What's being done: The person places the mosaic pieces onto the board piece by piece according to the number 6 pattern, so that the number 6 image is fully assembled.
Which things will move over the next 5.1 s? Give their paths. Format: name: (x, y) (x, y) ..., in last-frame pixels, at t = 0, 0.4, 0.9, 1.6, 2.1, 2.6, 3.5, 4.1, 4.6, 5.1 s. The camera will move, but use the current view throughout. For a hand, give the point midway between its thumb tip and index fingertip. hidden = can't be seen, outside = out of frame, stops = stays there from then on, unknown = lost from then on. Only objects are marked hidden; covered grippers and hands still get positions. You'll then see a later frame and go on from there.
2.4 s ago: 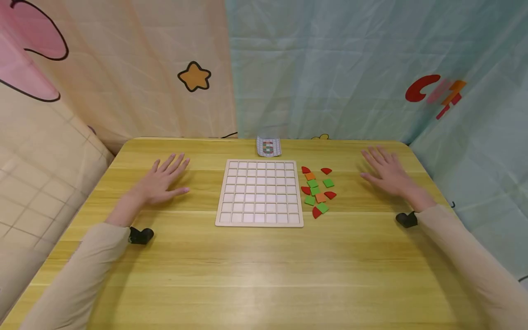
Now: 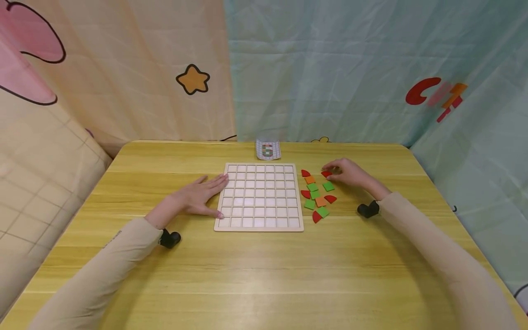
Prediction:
red quarter-circle mosaic piece: (327, 173) (326, 173) (326, 173) (315, 166) (297, 165) (282, 168) (270, 173) stops
right hand: (324, 174) (325, 175) (324, 175) (311, 169) (294, 167) (278, 170) (265, 176) (265, 178) (273, 173) (294, 169)

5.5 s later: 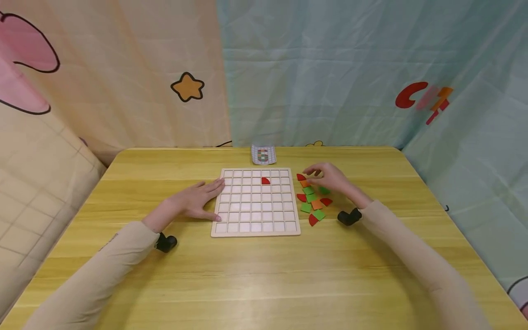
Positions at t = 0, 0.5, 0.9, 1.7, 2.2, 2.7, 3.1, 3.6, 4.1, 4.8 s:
orange square mosaic piece: (304, 183) (304, 183) (304, 183) (307, 183) (307, 182) (302, 179) (289, 176) (272, 176) (260, 179) (256, 181)
right hand: (304, 178) (309, 183) (306, 183) (308, 184) (308, 184) (303, 182) (288, 178) (272, 178) (259, 181) (255, 182)

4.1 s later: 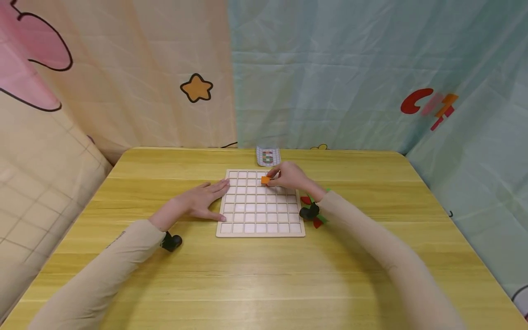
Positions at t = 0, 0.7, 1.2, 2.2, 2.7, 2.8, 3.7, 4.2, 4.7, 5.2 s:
right hand: (265, 182) (261, 183) (260, 183) (289, 172) (307, 174) (311, 175) (305, 179) (301, 180) (306, 181) (308, 181)

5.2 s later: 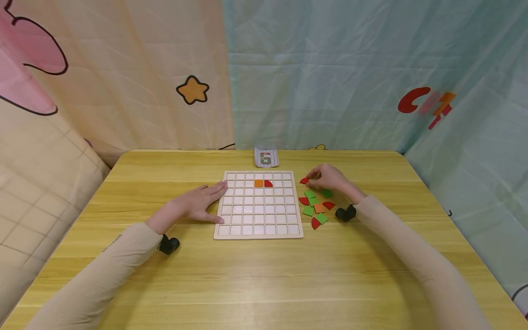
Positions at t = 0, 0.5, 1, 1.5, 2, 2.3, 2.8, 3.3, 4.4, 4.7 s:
red quarter-circle mosaic piece: (304, 181) (303, 181) (291, 181) (278, 180) (264, 181) (258, 180) (252, 183) stops
right hand: (306, 182) (304, 183) (291, 183) (278, 183) (264, 183) (258, 182) (252, 183) (249, 184) (256, 178) (269, 174)

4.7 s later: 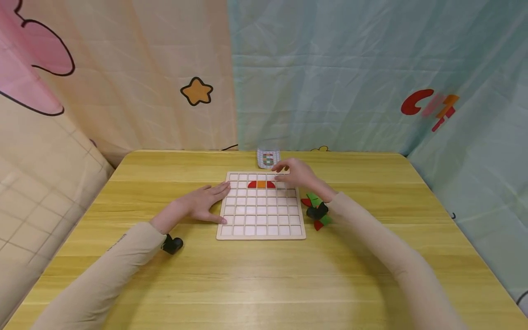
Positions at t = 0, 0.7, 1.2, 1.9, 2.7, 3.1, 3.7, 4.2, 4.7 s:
green square mosaic piece: (312, 196) (312, 196) (312, 196) (313, 195) (310, 191) (310, 189) (297, 186) (274, 185) (261, 187)
right hand: (272, 175) (308, 181) (314, 194) (314, 195) (310, 193) (310, 191) (295, 188) (275, 187) (260, 190)

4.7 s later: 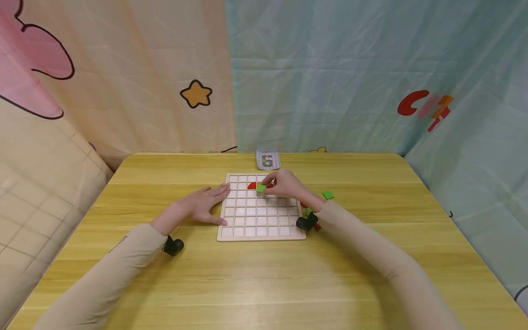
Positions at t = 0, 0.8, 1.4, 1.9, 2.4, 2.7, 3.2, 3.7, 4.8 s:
green square mosaic piece: (261, 188) (253, 192) stops
right hand: (259, 191) (252, 193) (250, 195) (250, 194) (259, 186) (269, 182) (286, 180) (311, 182) (324, 209)

